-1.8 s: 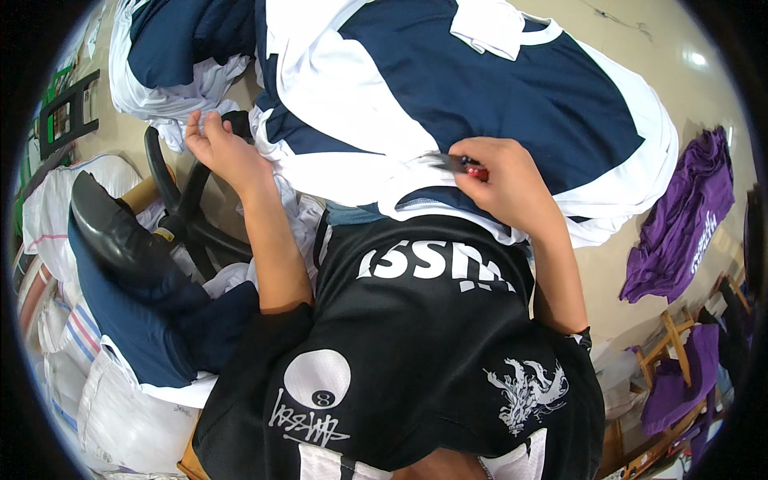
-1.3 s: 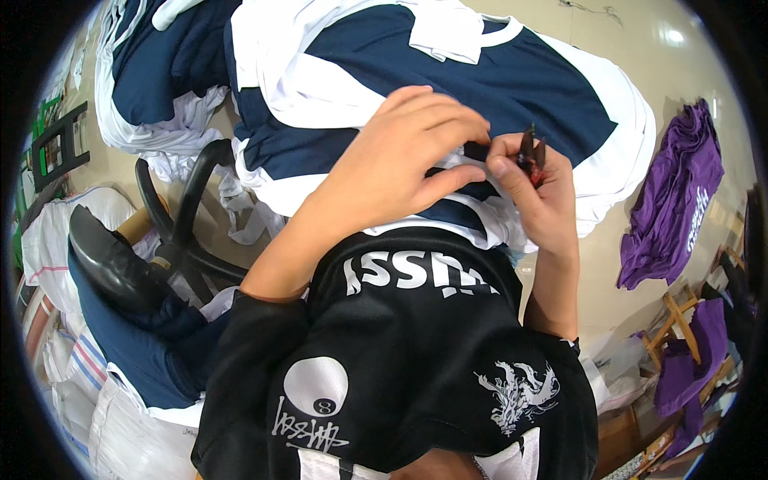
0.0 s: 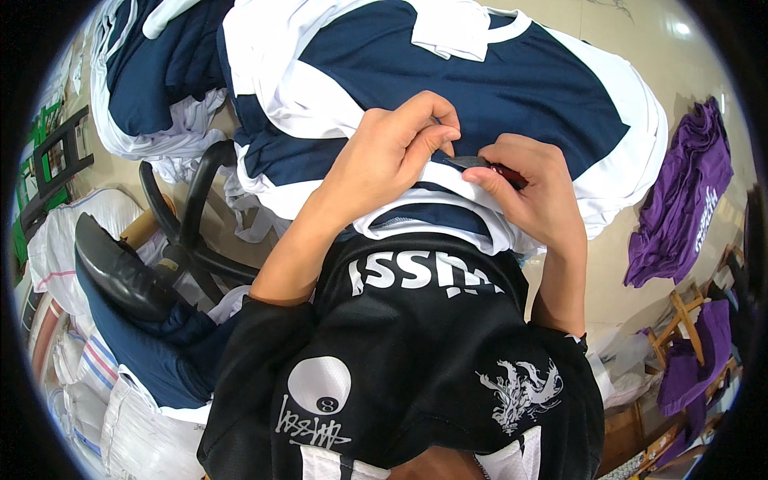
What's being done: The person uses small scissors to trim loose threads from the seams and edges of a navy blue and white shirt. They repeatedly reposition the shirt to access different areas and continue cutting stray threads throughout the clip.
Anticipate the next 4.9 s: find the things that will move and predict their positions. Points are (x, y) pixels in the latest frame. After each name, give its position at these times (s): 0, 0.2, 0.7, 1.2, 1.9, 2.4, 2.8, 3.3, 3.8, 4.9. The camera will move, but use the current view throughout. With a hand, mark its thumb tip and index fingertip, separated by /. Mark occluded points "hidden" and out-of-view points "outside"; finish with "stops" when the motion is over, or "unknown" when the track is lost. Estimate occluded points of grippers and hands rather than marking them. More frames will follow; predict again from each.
small red and black thread scissors: (487, 169) (480, 173) (613, 159) (648, 175) (666, 205) (647, 223) (657, 64) (520, 5) outside (604, 2)
navy shirt with white sleeves: (468, 82) (468, 82) (468, 82) (468, 82) (468, 82) (468, 82) (459, 88) (446, 92) (466, 95) (486, 79)
navy shirt with white sleeves: (450, 172) (434, 170) (439, 171) (452, 144) (479, 129) (442, 195) stops
left hand: (450, 131)/(447, 125) (403, 88)/(399, 80) (173, 135)/(164, 130) (310, 127)/(317, 124) (237, 79)/(231, 76) (211, 153)/(189, 147) (183, 30)/(181, 36) outside outside outside
right hand: (466, 182)/(486, 164) (458, 188)/(476, 171) (592, 162)/(594, 143) (633, 176)/(630, 166) (648, 188)/(645, 196) (638, 208)/(634, 214) (631, 33)/(633, 47) (506, 16)/(524, 23) outside/(552, 14) outside

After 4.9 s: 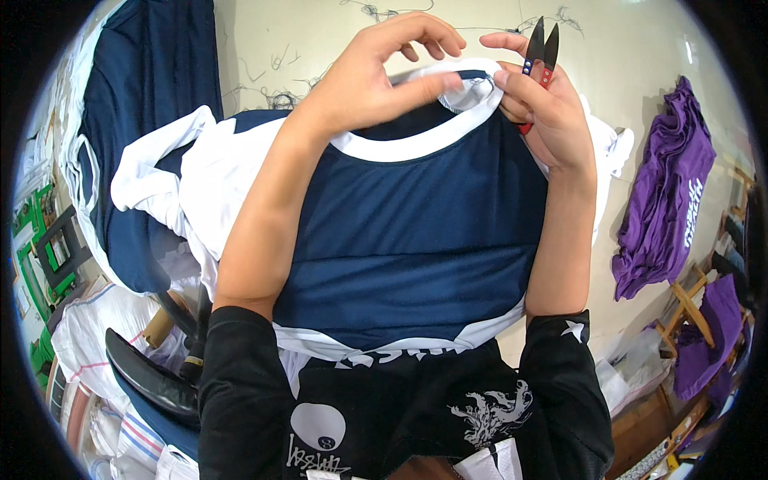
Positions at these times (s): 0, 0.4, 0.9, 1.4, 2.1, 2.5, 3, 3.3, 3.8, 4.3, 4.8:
small red and black thread scissors: (538, 67) (526, 63) (497, 69) (485, 79) (477, 92) (478, 89) (472, 66) (490, 47) (475, 54) (411, 20) (421, 32)
navy shirt with white sleeves: (414, 210) (413, 205) (412, 205) (413, 205) (414, 204) (414, 202) (404, 203) (399, 200) (394, 203) (378, 212) (367, 216)
left hand: (454, 80)/(457, 57) (462, 71)/(465, 62) (450, 50)/(452, 51) (458, 55)/(454, 54) (454, 54)/(451, 55) (451, 49)/(449, 49) (397, 18)/(407, 19) (367, 10)/(373, 9) (373, 57)/(385, 61) (337, 72)/(342, 52) (297, 83)/(316, 67)
right hand: (497, 74)/(481, 44) (491, 67)/(473, 43) (498, 81)/(491, 91) (485, 90)/(482, 98) (476, 99)/(477, 110) (480, 98)/(478, 113) (450, 78)/(445, 63) (456, 61)/(455, 40) (471, 70)/(453, 41) (390, 63)/(378, 39) (391, 65)/(394, 47)

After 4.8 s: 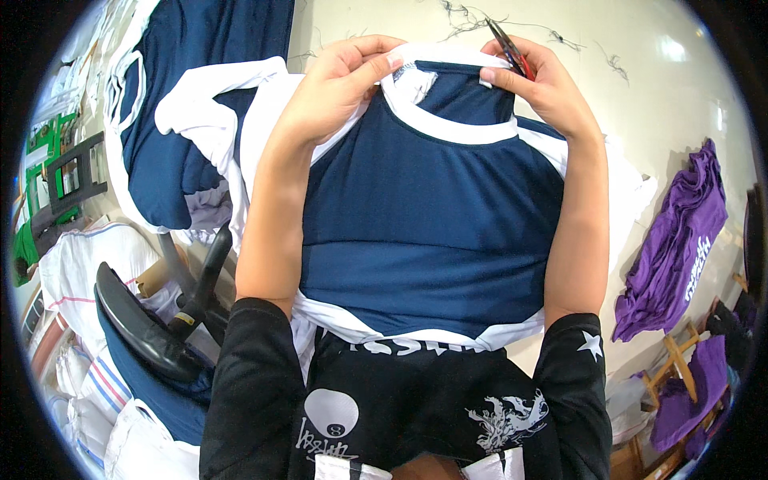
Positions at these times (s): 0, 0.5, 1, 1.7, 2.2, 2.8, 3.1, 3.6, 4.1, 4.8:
small red and black thread scissors: (511, 52) (483, 74) (476, 68) (461, 79) (468, 78) (463, 89) (457, 94) (481, 67) (490, 67) (489, 61)
left hand: (400, 59)/(417, 52) (416, 71)/(432, 60) (425, 78)/(437, 60) (436, 83)/(444, 81) (421, 57)/(424, 59) (426, 64)/(425, 69) (425, 59)/(426, 63) (362, 19)/(365, 13) (428, 83)/(428, 54) (430, 81)/(423, 67)
right hand: (482, 72)/(482, 58) (450, 85)/(461, 89) (448, 75)/(450, 74) (454, 85)/(452, 76) (457, 95)/(464, 90) (447, 99)/(453, 97) (442, 104)/(444, 98) (459, 83)/(460, 69) (472, 78)/(481, 70) (465, 77)/(476, 77)

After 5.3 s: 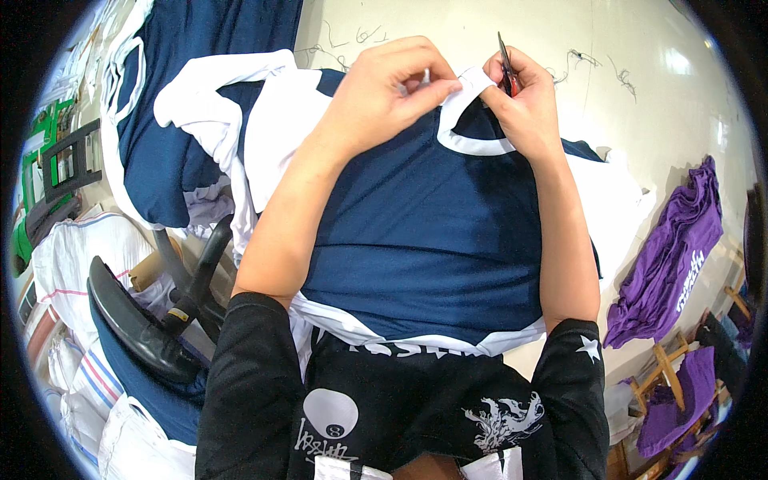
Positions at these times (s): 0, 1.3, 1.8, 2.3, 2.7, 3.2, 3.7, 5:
small red and black thread scissors: (508, 70) hidden (505, 70) (500, 87) (485, 95) (483, 107) (609, 65) (607, 99)
navy shirt with white sleeves: (432, 202) (432, 202) (432, 202) (433, 201) (434, 204) (434, 204) (452, 203) (456, 209)
left hand: (453, 90)/(444, 83) (449, 86)/(445, 78) (447, 90)/(445, 89) (435, 73)/(436, 74) (444, 77)/(446, 74) (440, 73)/(444, 76) (470, 87)/(466, 70) (471, 57)/(451, 61)

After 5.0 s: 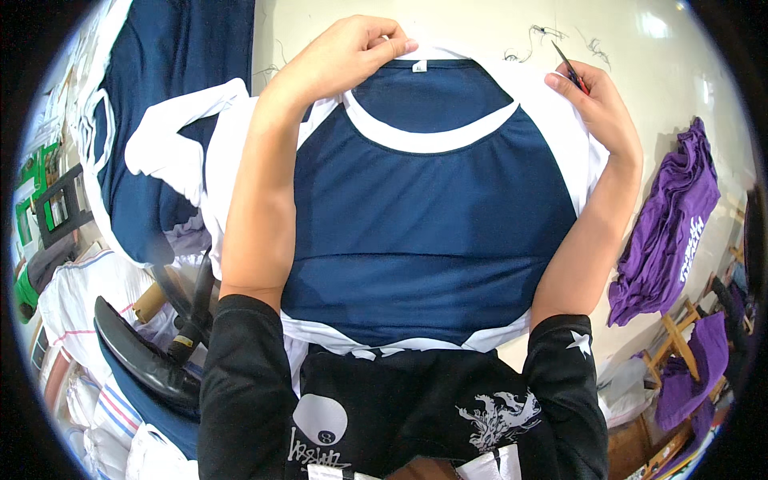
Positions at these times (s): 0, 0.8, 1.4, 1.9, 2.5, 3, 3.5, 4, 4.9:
small red and black thread scissors: (572, 71) (567, 313) (592, 274) (609, 242) (602, 294) (569, 115) (318, 78) (326, 70) (535, 342)
navy shirt with white sleeves: (426, 210) (415, 210) (412, 192) (406, 202) (410, 203) (397, 216) (406, 246) stops
left hand: (414, 53)/(397, 60) (243, 283)/(238, 283) (229, 238)/(229, 228) (243, 223)/(233, 215) (256, 251)/(239, 242) (273, 81)/(260, 71) outside/(194, 8) (193, 2)/outside (321, 365)/(319, 360)
right hand: (546, 77)/(561, 91) (554, 308)/(558, 305) (606, 265)/(606, 275) (582, 234)/(592, 250) (585, 288)/(588, 285) (539, 110)/(544, 110) (299, 97)/(312, 84) (315, 85)/(328, 76) (527, 334)/(517, 340)

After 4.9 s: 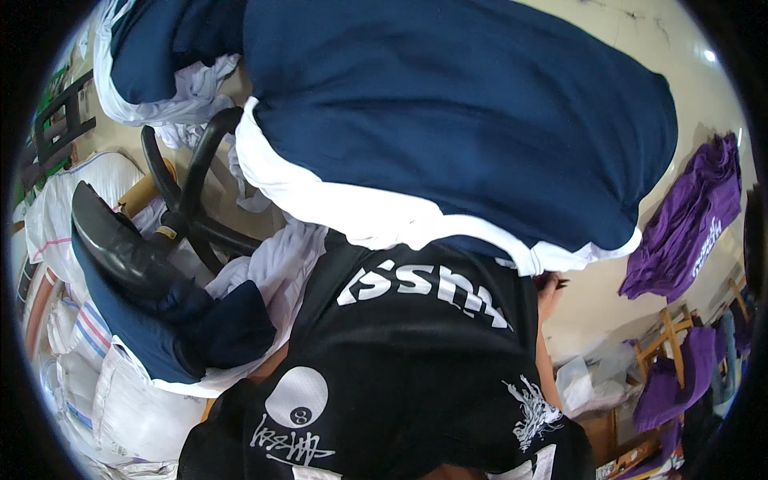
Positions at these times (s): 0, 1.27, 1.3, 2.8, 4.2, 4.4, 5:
small red and black thread scissors: (557, 283) hidden hidden outside outside outside outside
navy shirt with white sleeves: (450, 132) (450, 132) (450, 132) (429, 94) (426, 102) stops
left hand: (318, 268)/(317, 261) (307, 290)/(301, 278) (307, 290)/(301, 277) outside outside outside outside
right hand: (551, 273)/(538, 277) (550, 301)/(543, 302) (550, 300)/(544, 301) outside outside outside outside

